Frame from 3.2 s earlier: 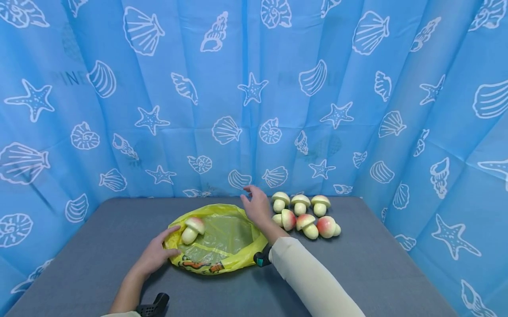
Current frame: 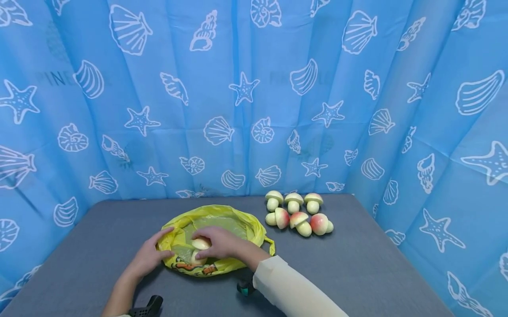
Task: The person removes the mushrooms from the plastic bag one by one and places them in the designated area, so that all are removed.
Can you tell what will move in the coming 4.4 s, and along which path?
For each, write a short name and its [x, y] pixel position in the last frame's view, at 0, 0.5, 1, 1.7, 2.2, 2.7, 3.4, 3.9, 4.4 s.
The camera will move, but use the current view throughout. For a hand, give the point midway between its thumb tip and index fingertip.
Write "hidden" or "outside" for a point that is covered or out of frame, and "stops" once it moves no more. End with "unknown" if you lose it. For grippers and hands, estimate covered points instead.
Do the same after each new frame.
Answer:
toy mushroom with red-tinged cap: [200, 250] [216, 246] [235, 238] [260, 227] [277, 218] [296, 215] [321, 207] [330, 201] [331, 202]
right hand: [197, 249] [213, 243] [233, 234] [260, 224] [277, 214] [299, 211] [325, 203] [332, 197] [334, 197]

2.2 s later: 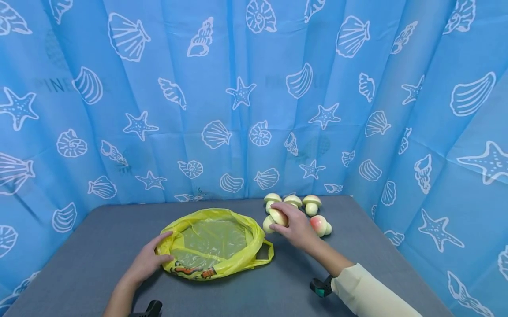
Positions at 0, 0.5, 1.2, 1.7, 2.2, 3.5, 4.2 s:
toy mushroom with red-tinged cap: [275, 220] [295, 217] [319, 209] [328, 203] [329, 204] [330, 211] [330, 212]
right hand: [275, 216] [296, 213] [323, 204] [329, 198] [332, 199] [333, 206] [334, 207]

